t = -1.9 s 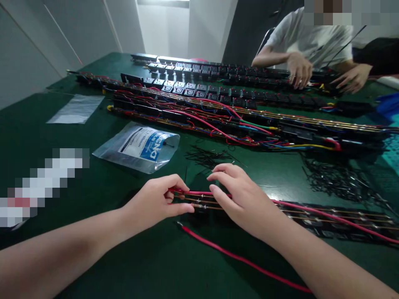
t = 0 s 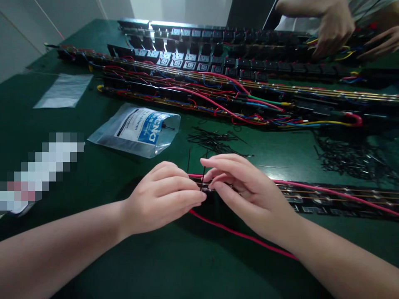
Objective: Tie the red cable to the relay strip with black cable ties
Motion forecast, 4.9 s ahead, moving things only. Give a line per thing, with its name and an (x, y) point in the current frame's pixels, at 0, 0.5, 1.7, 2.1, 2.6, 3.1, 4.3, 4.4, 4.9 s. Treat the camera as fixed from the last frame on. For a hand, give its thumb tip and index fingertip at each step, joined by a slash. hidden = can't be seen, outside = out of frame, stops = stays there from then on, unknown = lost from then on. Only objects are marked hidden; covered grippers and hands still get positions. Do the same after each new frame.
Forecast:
black cable tie: (204, 172) (200, 187) (231, 187) (217, 202) (211, 198) (208, 198) stops
black relay strip: (287, 198) (280, 197) stops
red cable: (290, 184) (290, 184) (299, 189) (280, 185) (278, 184) stops
left hand: (195, 198)/(203, 197) (194, 205)/(199, 221) (193, 189)/(194, 175) (187, 180)/(185, 166) (184, 171)/(187, 167) (183, 170)/(187, 164) (184, 176)/(188, 158) (184, 176)/(188, 158) (172, 167)/(177, 163)
right hand: (217, 182)/(200, 164) (202, 212)/(198, 208) (230, 193)/(231, 197) (219, 209)/(224, 224) (208, 210)/(218, 221) (206, 207)/(216, 218) (206, 205)/(219, 218) stops

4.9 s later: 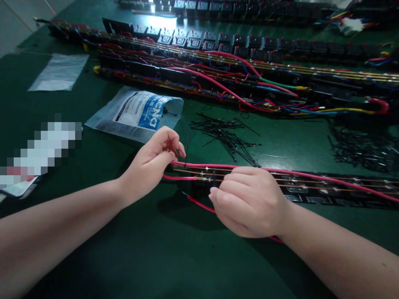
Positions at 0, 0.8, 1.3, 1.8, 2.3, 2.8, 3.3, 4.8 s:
black cable tie: (212, 184) (213, 182) (213, 184) (210, 186) (209, 186) (207, 187) (200, 180) (210, 167)
black relay strip: (290, 187) (290, 187) (290, 187) (292, 186) (289, 186) (290, 189) (290, 197) (290, 191)
red cable: (290, 173) (293, 173) (294, 172) (291, 173) (289, 174) (290, 179) stops
left hand: (174, 154)/(179, 150) (172, 155)/(174, 163) (169, 155)/(170, 164) (203, 184)/(212, 161) (202, 190)/(208, 165) (195, 184)/(202, 168) (193, 188)/(196, 175) (196, 186)/(210, 167)
right hand: (210, 192)/(223, 206) (209, 193)/(222, 205) (210, 195)/(221, 208) (209, 195)/(218, 206) (209, 199)/(208, 200) (202, 213)/(203, 215) (206, 197)/(201, 195) (214, 171)/(209, 172)

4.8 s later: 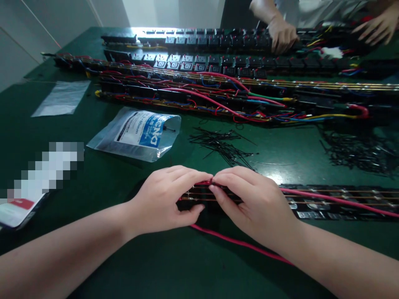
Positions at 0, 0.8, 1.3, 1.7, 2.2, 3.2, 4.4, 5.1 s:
right hand: (216, 185)/(211, 187) (215, 186)/(211, 188) (216, 185)/(212, 188) (216, 186)/(212, 189) (217, 186)/(212, 188) (218, 185)/(212, 189) (220, 182)/(213, 187) (223, 182)/(218, 192)

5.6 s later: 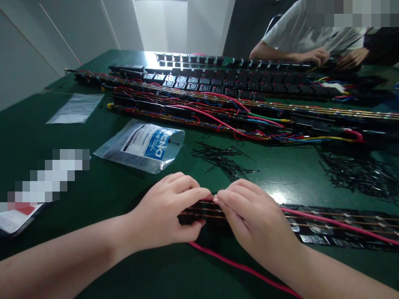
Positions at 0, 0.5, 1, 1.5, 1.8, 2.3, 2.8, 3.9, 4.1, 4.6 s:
black cable tie: (213, 198) (215, 198) (204, 205) (203, 203) (205, 201) (199, 195) (204, 193) (202, 193) stops
black relay strip: (294, 225) (296, 226) (290, 229) (293, 232) (292, 229) (290, 227) (280, 222) (284, 222) (284, 224) (288, 225)
red cable: (294, 213) (297, 215) (288, 215) (291, 216) (290, 214) (319, 223) (337, 234) (306, 223) (310, 225) (301, 222)
left hand: (197, 215)/(209, 199) (197, 216)/(207, 200) (197, 214)/(203, 200) (197, 214)/(203, 199) (198, 215)/(204, 197) (197, 213)/(201, 193) (198, 213)/(203, 195) (197, 212)/(200, 198) stops
right hand: (222, 198)/(219, 210) (228, 195)/(225, 212) (209, 209)/(213, 196) (208, 208)/(208, 202) (212, 205)/(208, 208) (207, 199)/(203, 206) (204, 186)/(208, 189) (206, 186)/(207, 193) (207, 184)/(208, 191) (203, 181)/(204, 187)

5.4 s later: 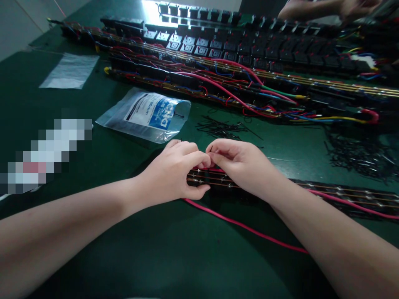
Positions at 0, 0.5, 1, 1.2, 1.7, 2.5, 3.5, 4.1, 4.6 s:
black relay strip: (287, 191) (287, 190) (286, 190) (290, 189) (288, 192) (289, 191) (290, 191) (291, 191) (265, 193)
red cable: (310, 192) (320, 194) (293, 186) (295, 185) (290, 184) (291, 183) (293, 185) (292, 184) (269, 182)
right hand: (211, 155)/(207, 163) (216, 172)/(216, 162) (209, 189)/(217, 175) (208, 188)/(214, 174) (211, 185)/(209, 165) (209, 185)/(208, 162) (209, 187)/(208, 164) (209, 185)/(208, 162) outside/(384, 135)

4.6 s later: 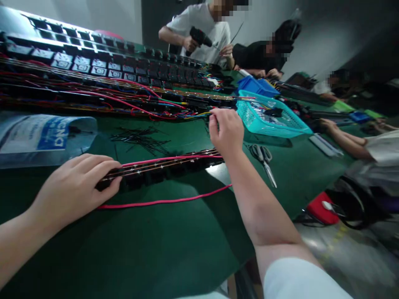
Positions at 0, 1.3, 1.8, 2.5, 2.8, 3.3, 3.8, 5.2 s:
red cable: (171, 158) (170, 158) (166, 156) (171, 151) (168, 152) (170, 158) (168, 158) (155, 159)
scissors: (264, 160) (245, 108) (186, 126) (180, 134) (178, 136) (180, 139) (180, 137) (149, 160)
left hand: (118, 179)/(119, 169) (119, 174)/(120, 166) (120, 171)/(122, 166) (122, 171)/(124, 163) (121, 171)/(122, 164) (123, 176)/(122, 171) (125, 178)/(124, 168) (114, 169)/(124, 154)
right hand: (211, 121)/(208, 116) (253, 97)/(253, 97) (193, 104)/(199, 113) (195, 128)/(201, 136) (193, 131)/(183, 123) (192, 135)/(187, 132) (190, 139)/(187, 136) (148, 181)/(158, 163)

